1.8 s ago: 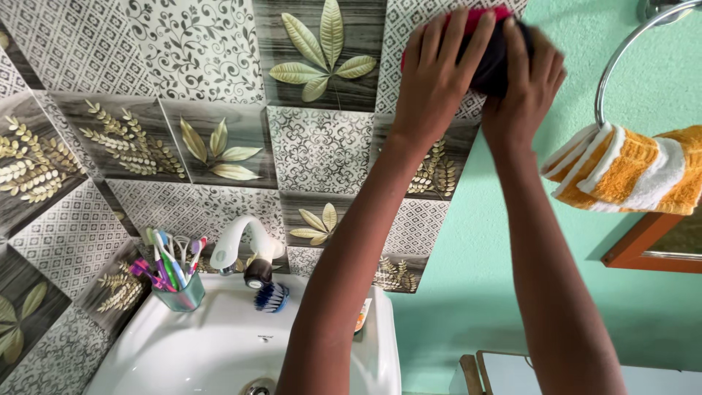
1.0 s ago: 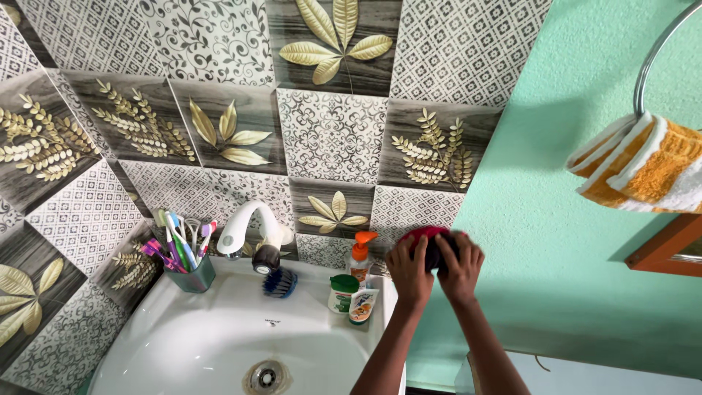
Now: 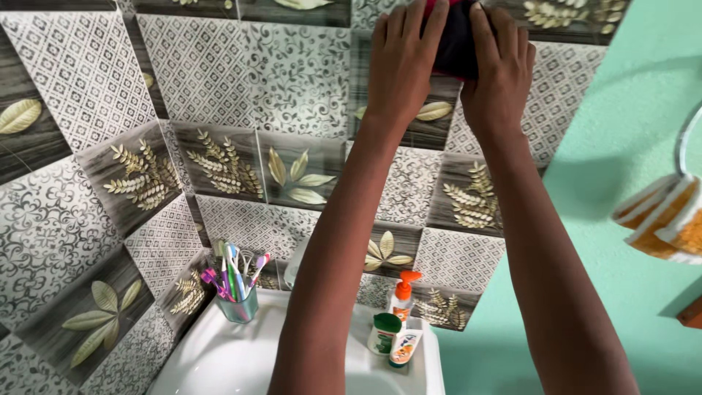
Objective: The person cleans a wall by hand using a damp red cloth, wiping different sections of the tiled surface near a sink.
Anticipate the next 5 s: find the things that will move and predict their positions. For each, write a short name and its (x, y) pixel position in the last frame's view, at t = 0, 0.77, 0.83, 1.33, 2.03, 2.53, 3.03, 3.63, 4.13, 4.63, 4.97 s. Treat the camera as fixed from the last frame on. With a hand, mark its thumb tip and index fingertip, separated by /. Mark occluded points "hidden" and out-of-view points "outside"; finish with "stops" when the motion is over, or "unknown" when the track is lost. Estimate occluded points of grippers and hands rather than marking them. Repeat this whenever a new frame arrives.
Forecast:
red and black cloth: (456, 35) (402, 224) (400, 237) (397, 225) (395, 61) (346, 204) (316, 68) (313, 163) (310, 205) (263, 28) (273, 136)
left hand: (425, 45)/(444, 3) (391, 233)/(390, 212) (388, 245)/(387, 224) (382, 233)/(384, 212) (366, 68)/(368, 33) (318, 206)/(328, 194) (295, 65)/(285, 38) (300, 172)/(301, 149) (295, 206)/(300, 189) (256, 37)/(231, 2) (259, 155)/(248, 126)
right hand: (481, 65)/(484, 18) (419, 243)/(414, 214) (415, 255)/(411, 226) (413, 235)/(408, 213) (407, 80)/(409, 44) (350, 224)/(348, 193) (335, 63)/(326, 46) (340, 182)/(338, 156) (323, 216)/(322, 187) (293, 39)/(265, 3) (299, 147)/(285, 118)

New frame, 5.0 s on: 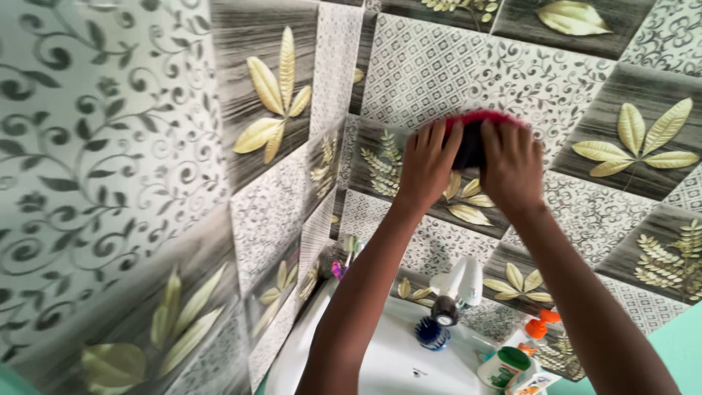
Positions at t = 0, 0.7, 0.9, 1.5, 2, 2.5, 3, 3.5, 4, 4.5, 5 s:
red and black cloth: (472, 137) (440, 118) (458, 28) (397, 184) (403, 155) (415, 4) (365, 74) (380, 195) (438, 230) (469, 226) (507, 222)
left hand: (446, 153)/(457, 122) (424, 125)/(429, 99) (430, 35)/(432, 6) (388, 199)/(383, 174) (403, 174)/(395, 142) (403, 23)/outside (394, 111)/(361, 101) (405, 218)/(385, 213) (456, 230)/(445, 220) (496, 231)/(482, 218) (489, 222)/(503, 190)
right hand: (489, 154)/(491, 123) (460, 123)/(461, 95) (484, 29)/(479, 7) (413, 192)/(404, 167) (426, 159)/(401, 130) (413, 29)/outside (368, 96)/(355, 68) (352, 211)/(341, 198) (396, 243)/(388, 237) (430, 247)/(430, 247) (532, 238)/(526, 186)

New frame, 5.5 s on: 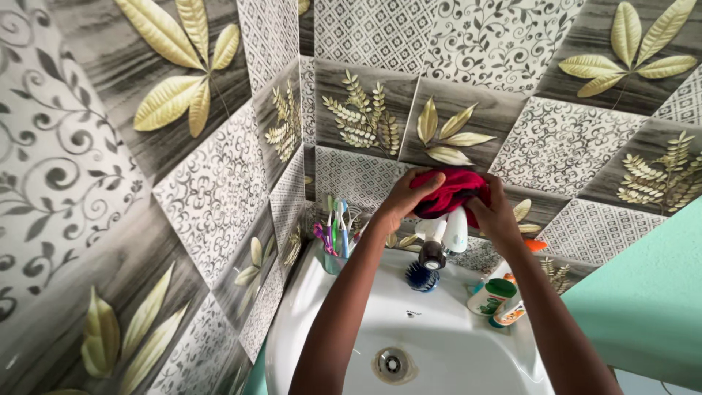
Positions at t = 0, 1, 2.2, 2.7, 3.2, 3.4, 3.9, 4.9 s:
red and black cloth: (450, 193) (444, 265) (445, 279) (415, 270) (435, 260) (435, 271) (415, 313) (437, 263)
left hand: (439, 181)/(431, 177) (436, 281)/(421, 241) (456, 285)/(437, 254) (409, 244)/(417, 239) (431, 236)/(428, 223) (434, 248)/(428, 235) (413, 292)/(405, 278) (434, 248)/(434, 221)
right hand: (469, 201)/(476, 178) (461, 282)/(476, 257) (479, 271)/(472, 254) (422, 274)/(448, 266) (465, 257)/(470, 240) (460, 267)/(466, 256) (441, 309)/(440, 297) (414, 283)/(454, 241)

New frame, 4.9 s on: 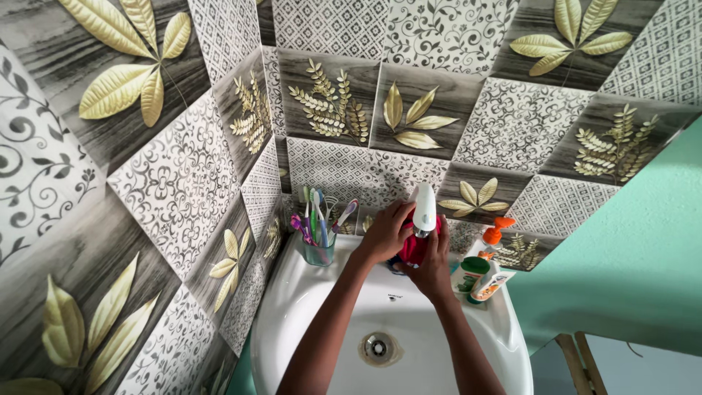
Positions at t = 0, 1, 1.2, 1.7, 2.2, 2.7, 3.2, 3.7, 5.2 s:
red and black cloth: (417, 244) (436, 242) (439, 255) (409, 248) (420, 338) (442, 303) (434, 272) (428, 276) (413, 241)
left hand: (413, 230)/(413, 204) (442, 252)/(436, 231) (444, 265)/(449, 242) (402, 246)/(394, 229) (405, 310)/(400, 317) (415, 279)/(431, 283) (408, 265)/(409, 259) (403, 272)/(407, 269) (400, 240)/(415, 202)
right hand: (395, 264)/(431, 222) (449, 239)/(445, 221) (447, 247)/(441, 232) (433, 233)/(434, 229) (435, 311)/(438, 321) (438, 263)/(437, 269) (412, 234)/(417, 238) (413, 232)/(409, 237) (409, 249)/(428, 215)

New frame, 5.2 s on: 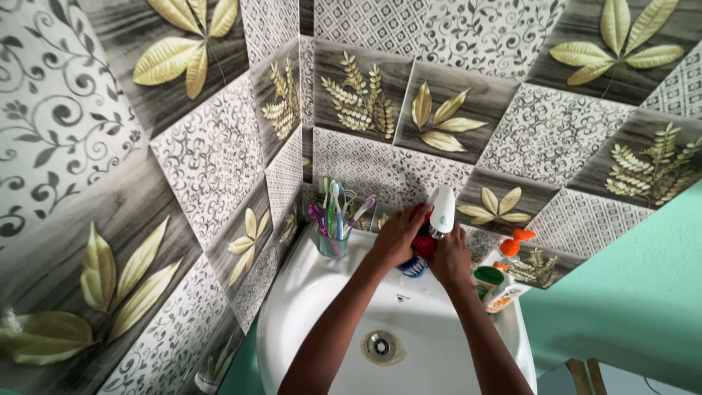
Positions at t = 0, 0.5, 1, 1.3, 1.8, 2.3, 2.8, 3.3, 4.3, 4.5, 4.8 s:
red and black cloth: (424, 240) (412, 278) (370, 285) (355, 277) (370, 272) (392, 296) (380, 264) (396, 296) (441, 323) (445, 306) (412, 303)
left hand: (412, 238)/(430, 201) (402, 289)/(401, 251) (355, 292)/(353, 283) (334, 284)/(345, 275) (351, 288)/(362, 284) (387, 313)/(397, 307) (374, 282)/(376, 270) (410, 324)/(403, 312) (434, 333)/(444, 330) (437, 340)/(444, 324) (393, 324)/(395, 309)
right hand: (420, 248)/(442, 215) (412, 293)/(430, 273) (365, 299)/(390, 271) (348, 267)/(364, 256) (356, 279)/(360, 255) (392, 310)/(383, 288) (375, 263)/(367, 245) (402, 310)/(387, 292) (437, 313)/(434, 299) (441, 313)/(445, 292) (409, 302)/(425, 289)

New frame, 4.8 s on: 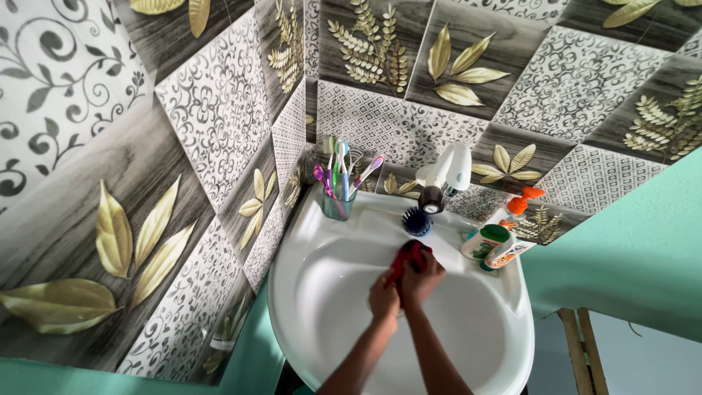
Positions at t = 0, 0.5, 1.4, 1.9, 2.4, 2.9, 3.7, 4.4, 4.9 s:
red and black cloth: (409, 263) (331, 269) (312, 257) (313, 237) (276, 299) (291, 344) (303, 301) (313, 245) (297, 283)
left hand: (390, 284)/(392, 270) (343, 289)/(339, 277) (316, 227)/(318, 215) (313, 237)/(324, 215) (271, 317)/(256, 294) (314, 376)/(272, 329) (302, 317)/(279, 290) (310, 255)/(294, 233) (301, 299)/(273, 278)
right hand: (406, 263)/(422, 250) (328, 269)/(329, 249) (300, 265)/(314, 234) (304, 262)/(322, 236) (288, 322)/(272, 287) (306, 373)/(290, 331) (308, 314)/(305, 284) (318, 254)/(319, 237) (302, 294)/(302, 269)

